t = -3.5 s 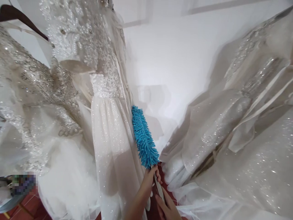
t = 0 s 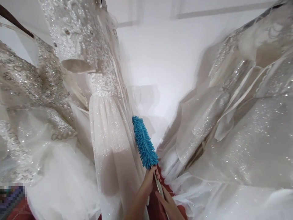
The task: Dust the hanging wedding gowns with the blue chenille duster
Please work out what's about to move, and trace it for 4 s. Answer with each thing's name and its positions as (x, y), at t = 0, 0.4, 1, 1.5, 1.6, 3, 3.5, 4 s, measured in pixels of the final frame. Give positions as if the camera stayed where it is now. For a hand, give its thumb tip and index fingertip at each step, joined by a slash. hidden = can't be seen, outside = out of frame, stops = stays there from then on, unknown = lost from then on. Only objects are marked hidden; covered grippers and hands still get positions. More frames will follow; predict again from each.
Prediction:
blue chenille duster with metal handle: hidden (154, 153) (146, 151) (181, 146) (189, 144) (211, 133) (211, 135) (202, 144)

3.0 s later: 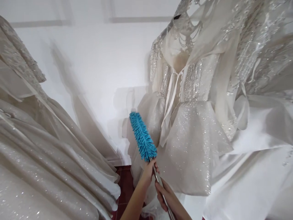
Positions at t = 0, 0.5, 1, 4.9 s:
blue chenille duster with metal handle: (146, 146) (147, 147) (140, 158) (184, 187)
right hand: (155, 181)/(152, 178) (154, 179)/(153, 180) (147, 188)/(146, 190) unknown

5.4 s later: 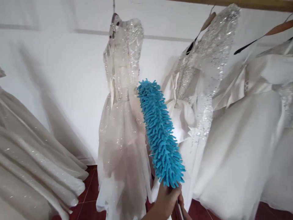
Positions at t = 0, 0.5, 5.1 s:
blue chenille duster with metal handle: (163, 144) (161, 132) (154, 133)
left hand: (184, 182)/(179, 191) (175, 147)/(172, 154) (164, 142)/(163, 144)

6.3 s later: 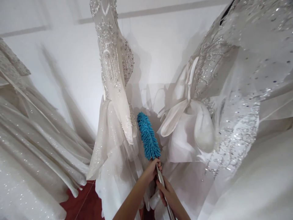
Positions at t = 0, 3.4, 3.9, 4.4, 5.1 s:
blue chenille duster with metal handle: (151, 145) (159, 135) (165, 151) (156, 149) (180, 152)
left hand: (161, 159)/(159, 162) (170, 154)/(168, 164) (176, 167)/(173, 175) (167, 164)/(164, 173) (197, 191)/(193, 205)
right hand: (156, 179)/(154, 177) (165, 179)/(165, 170) (168, 190)/(167, 186) (162, 189)/(161, 180) outside/(183, 206)

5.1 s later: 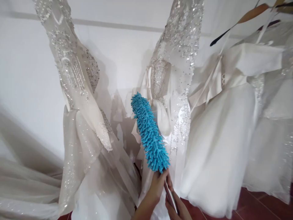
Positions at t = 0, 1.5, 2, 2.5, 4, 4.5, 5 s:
blue chenille duster with metal handle: (153, 143) (178, 185) (203, 152) (225, 125) (201, 126) (202, 137) (199, 124)
left hand: (169, 167)/(168, 180) (203, 194)/(204, 207) unknown

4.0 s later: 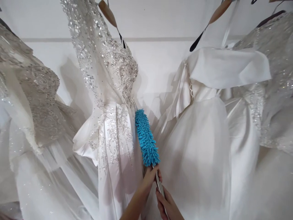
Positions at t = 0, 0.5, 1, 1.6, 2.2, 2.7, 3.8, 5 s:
blue chenille duster with metal handle: (148, 147) (151, 159) (146, 144) (153, 153) (147, 154) (151, 153) (161, 158) (171, 157)
left hand: (160, 164)/(159, 170) (162, 172)/(160, 180) (155, 160)/(154, 165) (163, 168)/(162, 176) (158, 170)/(157, 178) (162, 170)/(161, 178) (174, 178)/(171, 184) (189, 173)/(186, 181)
right hand: (156, 189)/(153, 185) (157, 194)/(156, 199) (150, 183)/(149, 181) (158, 190)/(157, 194) (153, 196)/(151, 195) (156, 195)/(155, 197) (166, 203)/(166, 205) (191, 202)/(185, 203)

